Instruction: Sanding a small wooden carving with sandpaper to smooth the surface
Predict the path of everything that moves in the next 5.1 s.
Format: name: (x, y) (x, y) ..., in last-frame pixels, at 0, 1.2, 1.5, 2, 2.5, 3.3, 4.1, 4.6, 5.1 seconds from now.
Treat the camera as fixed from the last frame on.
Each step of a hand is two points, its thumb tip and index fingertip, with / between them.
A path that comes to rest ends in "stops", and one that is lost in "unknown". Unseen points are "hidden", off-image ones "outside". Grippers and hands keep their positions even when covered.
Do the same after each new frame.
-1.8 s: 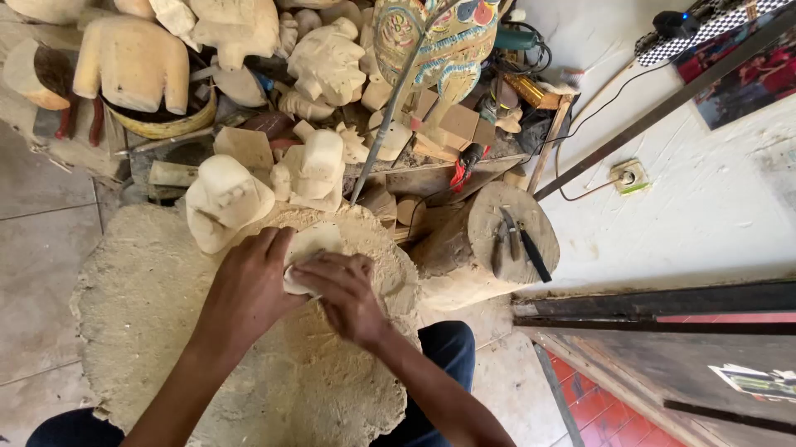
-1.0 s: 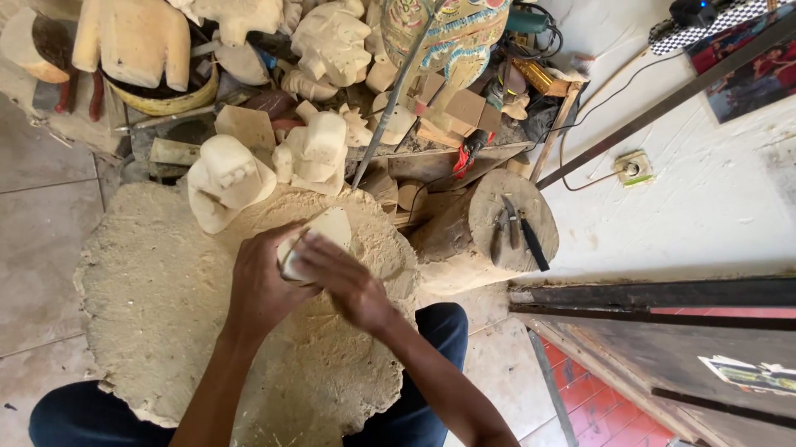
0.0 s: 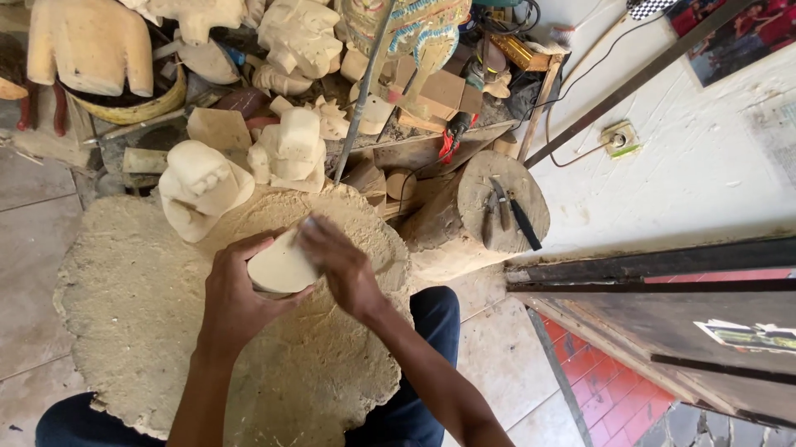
pale wooden figurine with dark cracks: (282, 263) (300, 255) (292, 252) (288, 254) (284, 263) (279, 256) (274, 261) (262, 263) (258, 259)
small folded sandpaper: (307, 225) (326, 219) (312, 238) (287, 259) (279, 245) (294, 242) (341, 224) (317, 251) (309, 260)
left hand: (303, 293)/(264, 244) (320, 302)/(284, 217) (308, 299)/(273, 217) (309, 304)/(269, 223) (307, 306)/(270, 228) (296, 305)/(261, 223) (312, 291)/(282, 224) (312, 296)/(295, 229) (301, 308)/(297, 239)
right hand: (309, 257)/(296, 242) (337, 236)/(326, 221) (313, 261)/(300, 249) (297, 275)/(277, 272) (283, 280)/(265, 267) (310, 264)/(291, 246) (348, 238)/(336, 224) (335, 263)/(313, 256) (325, 267)/(306, 264)

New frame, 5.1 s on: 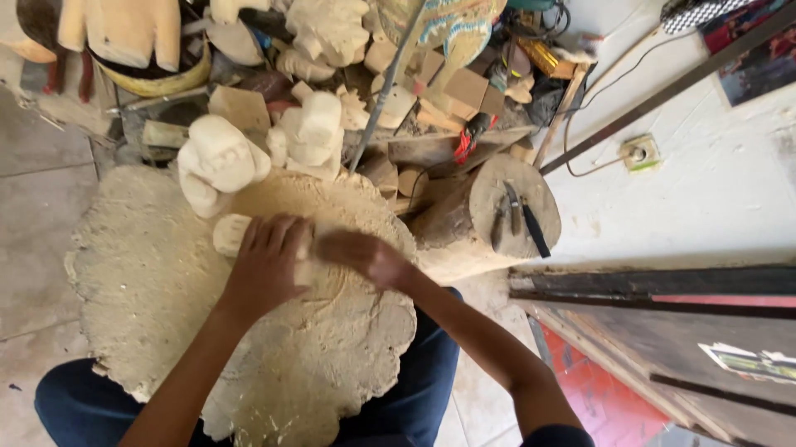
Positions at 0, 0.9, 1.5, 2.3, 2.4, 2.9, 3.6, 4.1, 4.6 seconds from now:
pale wooden figurine with dark cracks: (267, 240) (274, 236) (276, 243) (291, 243) (292, 242) (290, 249) stops
small folded sandpaper: (318, 245) (324, 213) (335, 217) (332, 234) (331, 233) (342, 227) (346, 234) (350, 233) (351, 215)
left hand: (305, 293)/(307, 223) (307, 290)/(309, 217) (309, 290)/(308, 219) (301, 285)/(287, 205) (307, 285)/(284, 211) (329, 275)/(296, 195) (328, 277)/(293, 197) (321, 272)/(285, 196) (324, 269)/(285, 196)
right hand: (334, 253)/(314, 249) (333, 231)/(317, 220) (340, 224)/(327, 217) (325, 254)/(317, 243) (323, 254)/(317, 238) (331, 238)/(326, 229) (338, 250)/(331, 239) (342, 245)/(334, 235) (352, 226)/(341, 214)

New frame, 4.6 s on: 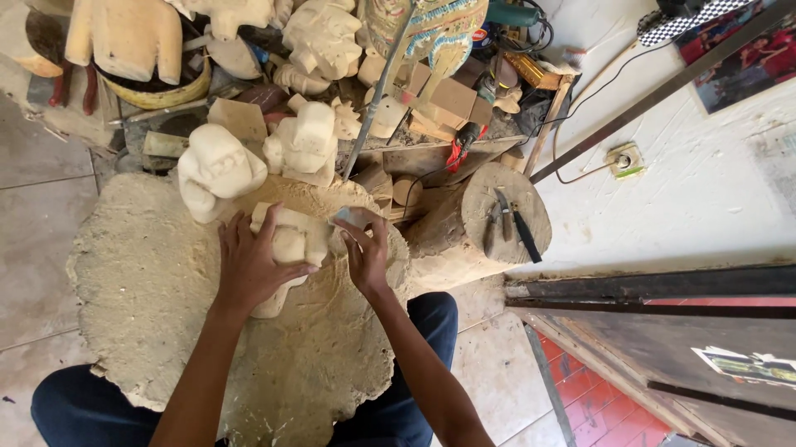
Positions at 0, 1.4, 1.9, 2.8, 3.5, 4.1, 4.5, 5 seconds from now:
pale wooden figurine with dark cracks: (286, 252) (286, 251) (283, 251) (285, 255) (286, 245) (170, 240) (158, 221) (148, 211)
smooth pale wooden figurine: (220, 170) (220, 170) (220, 170) (220, 170) (220, 170) (220, 170) (220, 170) (239, 163)
small folded sandpaper: (345, 219) (324, 239) (326, 229) (349, 226) (324, 234) (344, 229) (353, 222) (359, 224)
left hand: (318, 271)/(281, 201) (317, 273)/(278, 203) (316, 273)/(275, 202) (329, 278)/(267, 199) (288, 281)/(263, 236) (191, 227)/(155, 183) (163, 206)/(153, 161) (241, 156)/(220, 118)
right hand: (345, 230)/(334, 218) (320, 258)/(312, 247) (328, 244)/(320, 234) (353, 237)/(343, 230) (328, 242)/(319, 231) (348, 237)/(337, 224) (359, 229)/(347, 219) (366, 228)/(353, 218)

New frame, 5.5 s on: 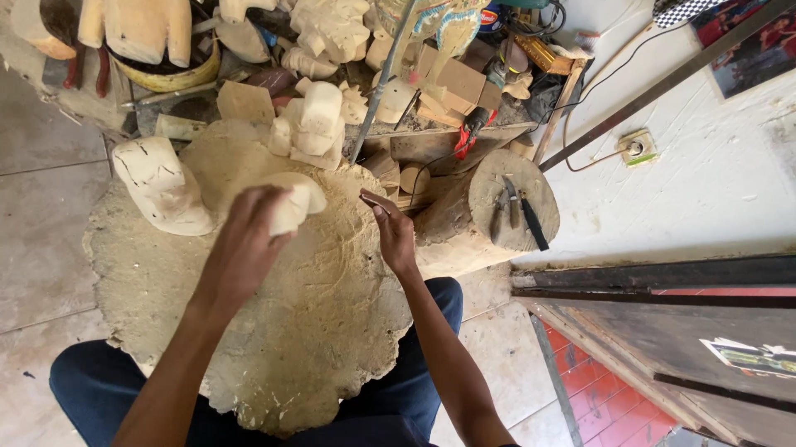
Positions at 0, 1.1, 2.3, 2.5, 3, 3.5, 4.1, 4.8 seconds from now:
smooth pale wooden figurine: (286, 205) (306, 246) (308, 247) (307, 248) (307, 237) stops
small folded sandpaper: (368, 200) (329, 219) (319, 234) (325, 221) (330, 204) (328, 208) (305, 225) (329, 209)
left hand: (287, 237)/(285, 193) (327, 280)/(286, 202) (320, 277)/(292, 202) (323, 277)/(296, 200) (319, 271)/(288, 192) stops
right hand: (375, 203)/(361, 194) (333, 226)/(322, 214) (312, 260)/(299, 245) (329, 247)/(317, 232) (330, 222)/(321, 209) (332, 223)/(319, 208) (304, 247)/(293, 231) (332, 224)/(321, 207)

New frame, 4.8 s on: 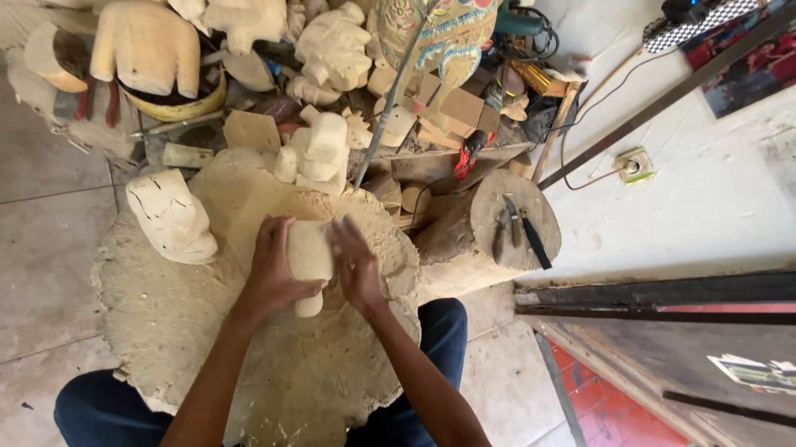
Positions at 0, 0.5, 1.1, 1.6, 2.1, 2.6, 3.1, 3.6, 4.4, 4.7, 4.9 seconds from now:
small folded sandpaper: (335, 231) (334, 229) (341, 233) (345, 227) (328, 225) (316, 222) (327, 228) (342, 232) (304, 237) (303, 239) (295, 242)
left hand: (321, 294)/(294, 221) (319, 290)/(293, 219) (321, 290)/(293, 217) (321, 290)/(293, 219) (318, 291)/(293, 222) (320, 292)/(281, 215) (324, 294)/(284, 218) (330, 298)/(296, 216) (334, 294)/(281, 237) stops
right hand: (337, 246)/(327, 229) (334, 248)/(325, 229) (346, 243)/(342, 222) (343, 241)/(343, 218) (319, 241)/(308, 231) (316, 248)/(299, 239) (330, 251)/(314, 240) (348, 246)/(336, 230) (313, 253)/(299, 242) stops

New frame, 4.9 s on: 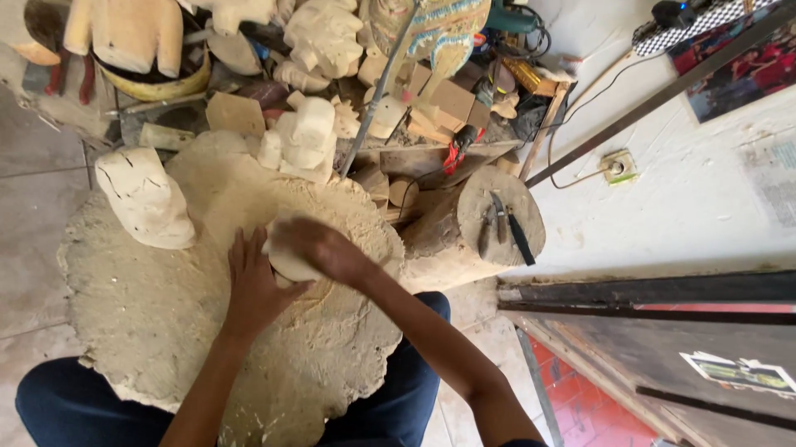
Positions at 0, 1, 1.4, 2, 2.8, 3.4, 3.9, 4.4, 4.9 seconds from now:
smooth pale wooden figurine: (291, 253) (315, 250) (305, 247) (312, 239) (307, 234) (309, 239) (307, 241) (299, 236) (305, 235)
small folded sandpaper: (277, 232) (329, 214) (312, 216) (330, 204) (321, 231) (331, 216) (329, 215) (323, 210) (332, 213)
left hand: (318, 286)/(267, 229) (334, 283)/(295, 213) (316, 276)/(288, 215) (321, 271)/(289, 211) (325, 269)/(287, 207) (322, 273)/(289, 209) (321, 274)/(288, 211) (313, 270)/(272, 211) (315, 272)/(280, 216)
right hand: (298, 244)/(281, 234) (331, 228)/(321, 221) (313, 241)/(301, 231) (329, 224)/(317, 214) (308, 254)/(306, 235) (324, 232)/(315, 222) (319, 232)/(307, 223) (322, 232)/(309, 223) (330, 228)/(316, 223)

